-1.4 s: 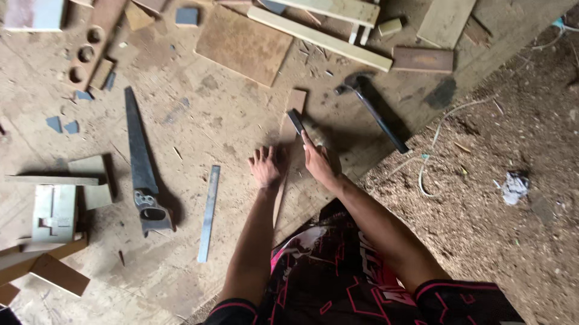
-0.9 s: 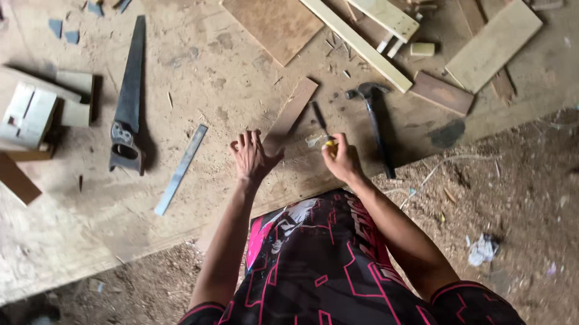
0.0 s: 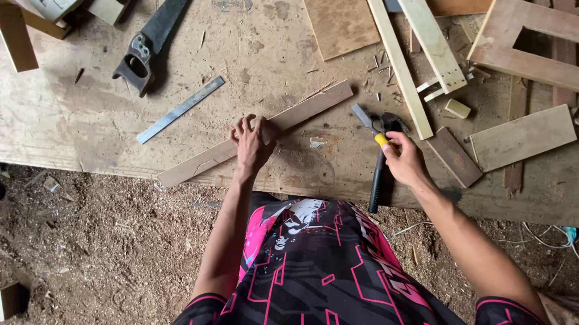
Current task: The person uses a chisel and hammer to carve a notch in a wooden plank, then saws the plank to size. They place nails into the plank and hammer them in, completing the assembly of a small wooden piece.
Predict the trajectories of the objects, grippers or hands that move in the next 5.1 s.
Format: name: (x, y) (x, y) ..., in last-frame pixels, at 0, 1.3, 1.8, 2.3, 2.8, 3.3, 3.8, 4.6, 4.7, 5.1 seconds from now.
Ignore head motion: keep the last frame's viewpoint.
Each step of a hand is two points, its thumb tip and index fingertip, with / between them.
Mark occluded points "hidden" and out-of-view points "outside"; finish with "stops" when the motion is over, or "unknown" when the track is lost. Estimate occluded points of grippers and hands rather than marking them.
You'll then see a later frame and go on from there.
long thin wooden plank: (257, 134) (261, 141) (261, 138) (268, 138) (277, 136) (143, 164) outside (128, 252) (130, 246) (144, 242)
yellow-handled chisel: (377, 135) (361, 121) (338, 133) (311, 91) (296, 78) stops
hand saw: (156, 34) (156, 34) (156, 34) (156, 34) (156, 34) (156, 34) (174, 55) (134, 63) (117, 66) (107, 180)
left hand: (274, 143)/(262, 116) (278, 149)/(257, 127) (246, 159)/(226, 141) (214, 169)/(203, 152) (207, 172)/(210, 179) (126, 174)/(137, 161) outside (125, 217)/(136, 229) (130, 212)/(140, 231) (141, 204)/(152, 221)
right hand: (384, 148)/(385, 138) (370, 113)/(376, 109) (338, 131)/(341, 120) (328, 114)/(311, 107) (274, 144)/(265, 119) (168, 173)/(166, 149) (149, 134)/(153, 101) (150, 136)/(162, 134) (149, 158)/(164, 150) (136, 188)/(147, 181)

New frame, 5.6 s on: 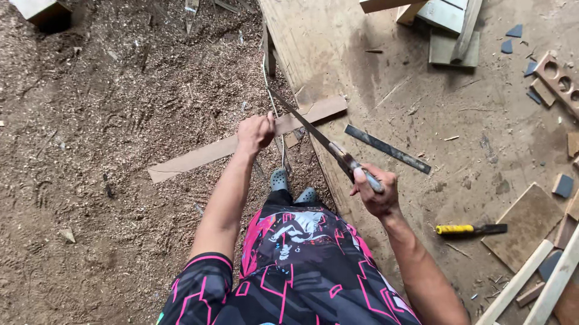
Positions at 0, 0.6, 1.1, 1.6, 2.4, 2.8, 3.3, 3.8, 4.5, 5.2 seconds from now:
long thin wooden plank: (249, 139) (251, 136) (250, 136) (256, 137) (253, 135) (253, 134) (255, 134) (250, 135) (257, 135) (264, 141)
hand saw: (321, 138) (320, 142) (315, 140) (308, 130) (308, 127) (312, 125) (301, 119) (299, 121) (314, 129) (303, 128)
left hand: (273, 116)/(266, 134) (275, 113)/(268, 131) (277, 112)/(268, 131) (282, 117)/(276, 130) (279, 116)/(275, 130) (275, 113)/(272, 127) (278, 112)/(273, 126) (274, 111)/(270, 126) (277, 112)/(273, 124) (280, 123)/(277, 134)
right hand: (359, 172)/(354, 173) (361, 178)/(356, 177) (347, 172)/(347, 175) (333, 157)/(334, 161) (333, 150)/(333, 155) (332, 144)/(333, 143) (317, 132)/(323, 146) (318, 140)/(322, 150) (339, 160)/(355, 154) (327, 160)/(342, 152)

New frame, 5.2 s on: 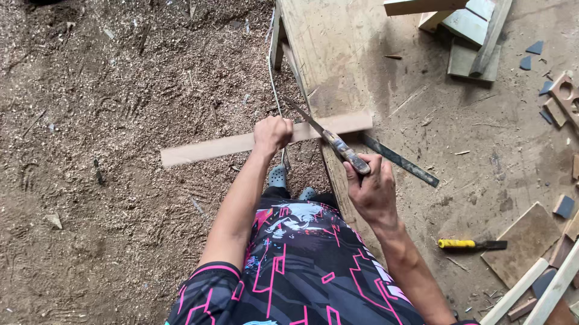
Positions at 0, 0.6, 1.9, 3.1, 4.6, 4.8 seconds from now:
long thin wooden plank: (268, 139) (262, 136) (255, 132) (259, 129) (256, 139) (258, 137)
hand saw: (321, 131) (327, 135) (329, 122) (326, 123) (301, 116) (310, 117)
left hand: (286, 122)/(281, 132) (276, 115)/(271, 132) (277, 106)/(270, 115) (283, 110)/(275, 124) (286, 120)/(282, 130) (283, 119)/(278, 129)
right hand: (343, 165)/(359, 157) (355, 169)/(371, 163) (356, 137)/(376, 126) (339, 140)/(353, 137) (318, 136)/(331, 129) (327, 131)/(341, 124)

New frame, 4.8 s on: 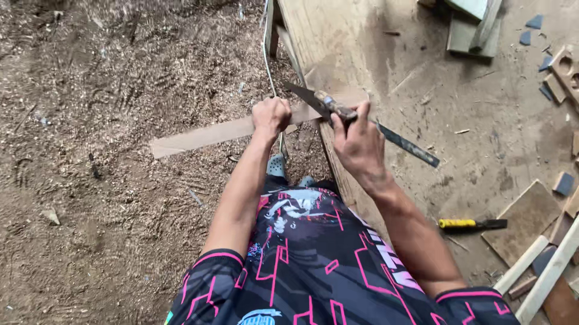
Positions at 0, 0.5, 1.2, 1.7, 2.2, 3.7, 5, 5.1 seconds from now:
hand saw: (318, 102) (306, 99) (306, 97) (329, 118) (327, 125) (305, 95) (317, 100) (309, 103)
right hand: (336, 118)/(351, 110) (315, 107)/(329, 100) (331, 132)/(346, 127) (362, 152)/(379, 147) (359, 163)/(377, 158) (328, 112)/(342, 106) (335, 105)/(361, 87) (323, 105)/(348, 89)

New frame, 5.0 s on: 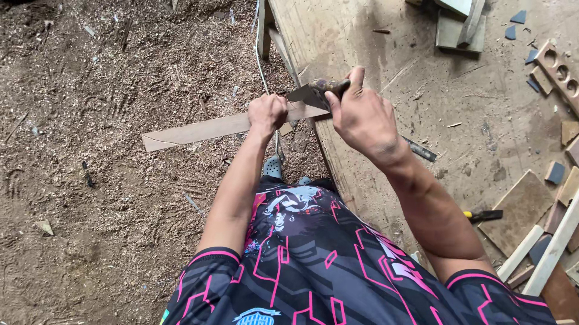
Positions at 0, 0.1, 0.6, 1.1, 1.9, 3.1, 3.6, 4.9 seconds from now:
long thin wooden plank: (255, 121) (255, 123) (260, 122) (254, 121) (251, 120) (253, 126) (243, 132) (309, 132)
hand saw: (313, 91) (306, 96) (291, 86) (318, 94) (323, 109) (289, 86) (337, 96) (407, 126)
left hand: (279, 98)/(276, 110) (281, 96)/(276, 106) (276, 104)/(275, 113) (276, 95)/(274, 110) (278, 96)/(272, 110) (270, 105)/(266, 116) (258, 102)/(256, 122) (325, 122)/(313, 131)
right hand: (331, 96)/(355, 78) (319, 97)/(342, 82) (318, 98)/(330, 93) (345, 115)/(359, 113) (359, 133)/(374, 129) (320, 105)/(332, 99) (369, 121)/(383, 119) (426, 194)/(414, 188)

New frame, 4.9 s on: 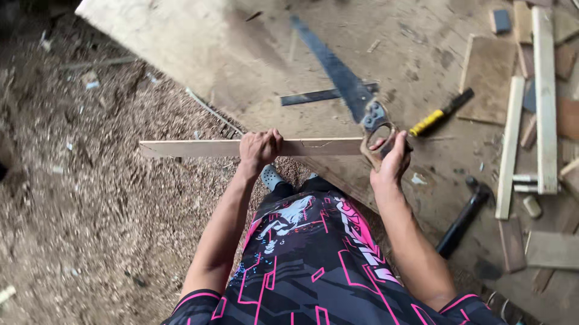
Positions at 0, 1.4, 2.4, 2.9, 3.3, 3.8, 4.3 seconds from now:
long thin wooden plank: (267, 147) (315, 127) (324, 143) (324, 143) (324, 143) (331, 139) (305, 104)
hand saw: (348, 86) (394, 87) (392, 90) (390, 65) (382, 46) stops
small metal nail: hidden hidden (439, 147) (400, 158) (370, 151) (341, 125) (340, 123)
left hand: (276, 130)/(272, 143) (337, 128)/(325, 131) (367, 138)/(348, 133) (360, 94)/(349, 96) (375, 149)/(384, 140) (342, 126)/(344, 124) (342, 124)/(342, 122)
right hand: (406, 134)/(393, 135) (403, 146)/(403, 144) (431, 146)/(435, 148) (398, 157)/(399, 157) (373, 154)/(373, 151) (364, 183)/(376, 167) (408, 162)/(423, 160)

